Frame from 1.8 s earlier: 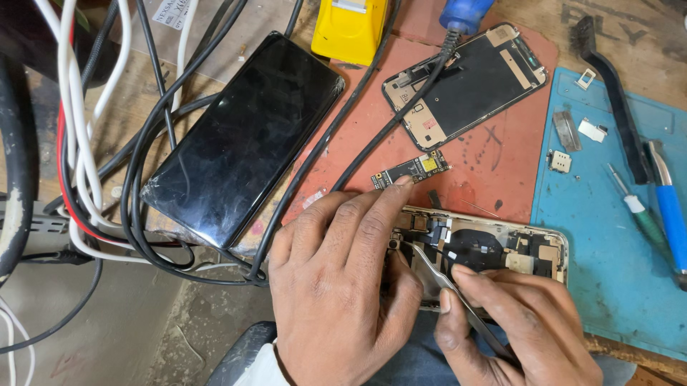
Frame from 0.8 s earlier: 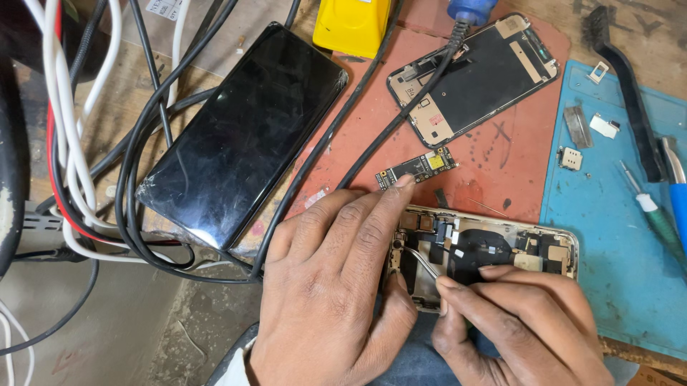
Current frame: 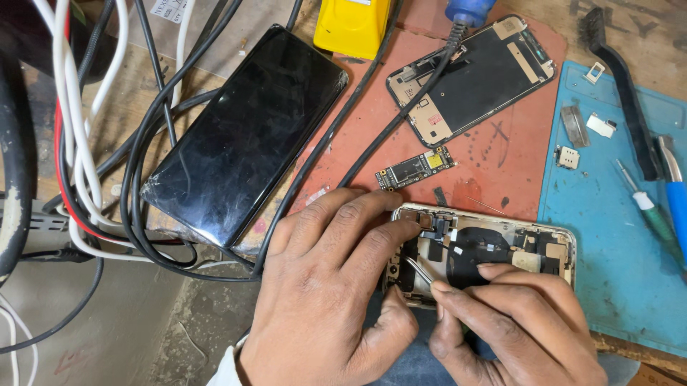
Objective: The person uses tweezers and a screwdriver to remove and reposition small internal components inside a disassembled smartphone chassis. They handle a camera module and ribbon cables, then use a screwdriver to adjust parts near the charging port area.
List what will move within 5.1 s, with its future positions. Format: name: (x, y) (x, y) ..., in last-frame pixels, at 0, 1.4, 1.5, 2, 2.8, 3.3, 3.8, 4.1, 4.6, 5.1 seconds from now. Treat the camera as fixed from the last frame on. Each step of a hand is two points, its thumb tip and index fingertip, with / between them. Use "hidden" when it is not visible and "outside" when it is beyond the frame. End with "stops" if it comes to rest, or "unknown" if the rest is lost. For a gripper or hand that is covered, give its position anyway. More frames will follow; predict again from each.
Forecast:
curved metal tweezers: (432, 283) (448, 290) (472, 286) (453, 276) (498, 286) (496, 291) (493, 287) (495, 293) (503, 289) (464, 293)
left hand: (403, 308)/(412, 221) (396, 282)/(399, 219) (395, 282)/(398, 222) (395, 288)/(395, 228) (392, 287)/(395, 229) (393, 292)/(392, 229) (395, 290)/(396, 225) (394, 290)/(394, 225) (394, 287)/(394, 225) (393, 292)/(398, 216)
right hand: (438, 309)/(445, 287) (449, 309)/(463, 292) (465, 290)/(479, 270) (455, 291)/(463, 270) (492, 290)/(514, 266) (490, 300)/(512, 264) (495, 289)/(534, 248) (499, 306)/(528, 267) (507, 285)/(536, 254) (459, 306)/(480, 286)

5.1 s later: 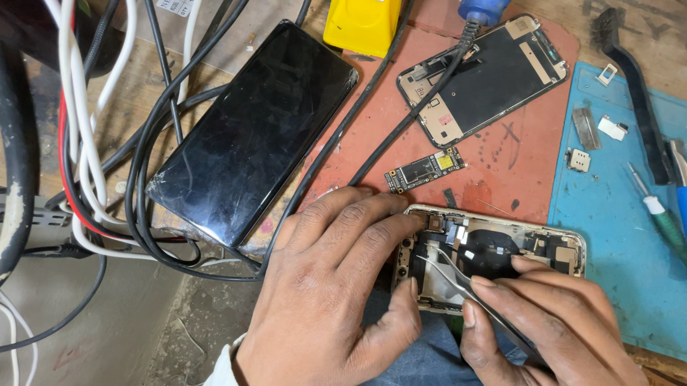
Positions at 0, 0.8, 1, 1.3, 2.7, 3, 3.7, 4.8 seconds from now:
curved metal tweezers: (474, 297) (465, 296) (455, 287) (453, 293) (462, 276) (471, 280) (454, 284) (450, 280)
open smartphone chassis: (491, 265) (485, 262) (484, 257) (480, 255) (477, 251) (477, 248) (479, 248) (484, 253)
left hand: (407, 296)/(414, 219) (411, 323)/(374, 162) (413, 317)/(370, 160) (411, 316)/(371, 162) (410, 306)/(382, 166) (409, 308)/(383, 168) (414, 301)/(386, 166) (399, 287)/(410, 173)
right hand: (469, 310)/(491, 290) (464, 311)/(478, 290) (457, 311)/(467, 288) (458, 314)/(468, 298) (464, 291)/(467, 263) (474, 293)/(482, 272) (460, 302)/(469, 288) (456, 307)/(461, 285)

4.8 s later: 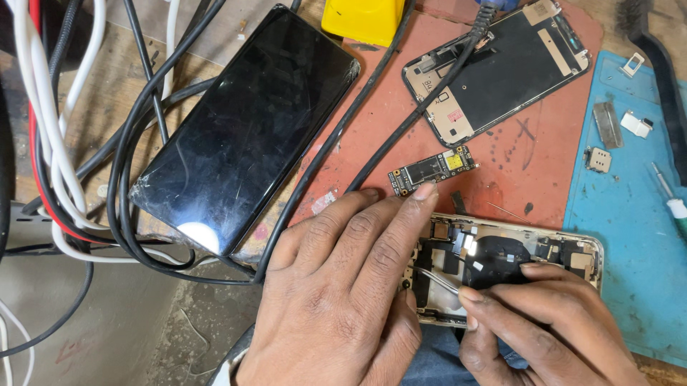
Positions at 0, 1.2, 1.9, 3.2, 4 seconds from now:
curved metal tweezers: (457, 292) (461, 291) (479, 296) outside (661, 257)
left hand: (402, 308)/(417, 183) (413, 313)/(411, 224) (433, 338)/(426, 211) (458, 358)/(405, 209) (433, 370)/(400, 215)
right hand: (464, 320)/(470, 298) (461, 324)/(466, 299) (463, 323)/(469, 296) (662, 286)/(684, 279) (642, 278)/(663, 272)

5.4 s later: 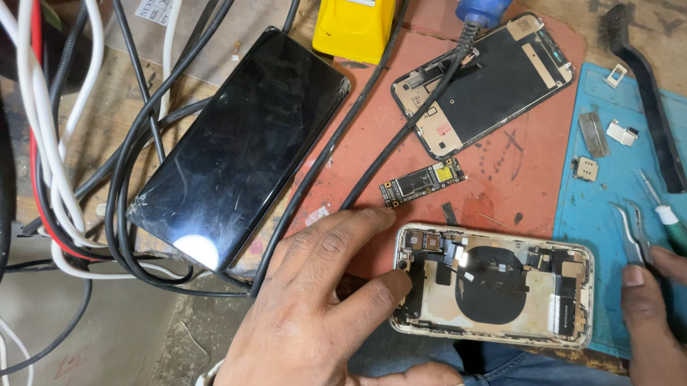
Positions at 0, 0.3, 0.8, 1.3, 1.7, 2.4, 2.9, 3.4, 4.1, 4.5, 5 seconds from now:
green and white precision screwdriver: (675, 232) (675, 232) (675, 232) (675, 232) outside outside (669, 252) (632, 236) (569, 316) (571, 312) (568, 306)
open smartphone chassis: (492, 285) (491, 279) (496, 281) (499, 284) (500, 286) (510, 311) (508, 312) (503, 309) (501, 311) (500, 306) (498, 300)
left hand: (453, 379)/(397, 291) (386, 307)/(399, 280) (444, 354)/(405, 290) (437, 330)/(408, 291) (436, 342)/(409, 290) (444, 357)/(408, 316) (442, 367)/(405, 322) (431, 365)/(404, 324) (428, 365)/(397, 329) (432, 359)/(404, 319) (426, 350)/(401, 314)
right hand: (630, 281)/(650, 274) (638, 274)/(658, 270) (634, 286)/(651, 279) (685, 282)/outside (684, 284)/outside (668, 297)/(680, 271) (586, 254)/(595, 238) (552, 244)/(566, 229) (529, 309)/(530, 274) (534, 303)/(532, 277) (533, 303)/(529, 275)

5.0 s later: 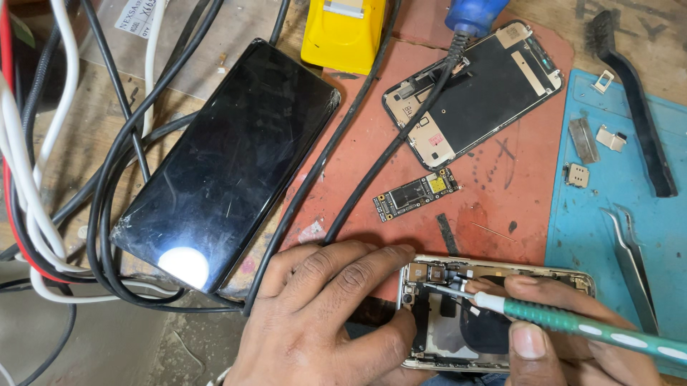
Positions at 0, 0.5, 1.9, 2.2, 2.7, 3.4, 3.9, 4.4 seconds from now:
green and white precision screwdriver: (567, 323) (561, 379) (539, 385) (547, 379) (538, 383) (538, 383) (544, 383) (545, 365)
open smartphone chassis: (496, 315) (492, 318) (488, 326) (484, 327) (483, 325) (481, 326) (479, 330) (481, 331)
left hand: (425, 371)/(398, 335) (422, 375)/(397, 330) (422, 382)/(397, 338) (419, 383)/(394, 338) (419, 382)/(392, 339) (416, 385)/(392, 335) outside/(390, 340) outside/(391, 340)
right hand: (530, 314)/(525, 285) (533, 337)/(498, 331) (500, 376)/(488, 345) (508, 364)/(504, 338) (498, 371)/(489, 337) outside/(494, 344) (503, 365)/(497, 335) (506, 356)/(507, 332)

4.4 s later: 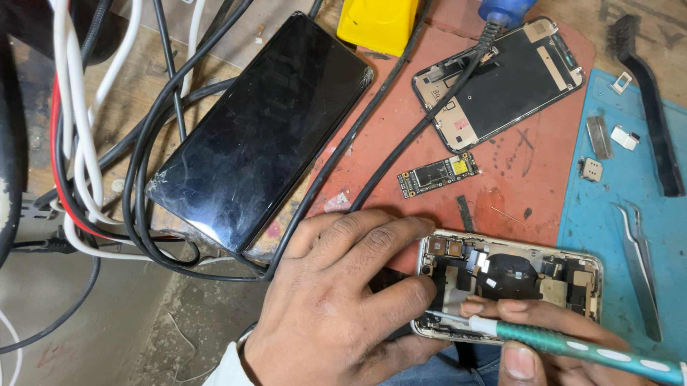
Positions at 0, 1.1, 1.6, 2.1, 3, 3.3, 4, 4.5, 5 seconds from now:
green and white precision screwdriver: (553, 342) (550, 345) (551, 351) (551, 358) (534, 350) (531, 345) (529, 346) (523, 365) (516, 362)
right hand: (515, 333)/(516, 313) (517, 337)/(514, 312) (512, 331)/(506, 300) (522, 353)/(512, 323) (496, 324)/(493, 292) (486, 344)/(486, 297) (478, 335)/(482, 302) (478, 343)/(513, 322) (467, 363)/(507, 318)

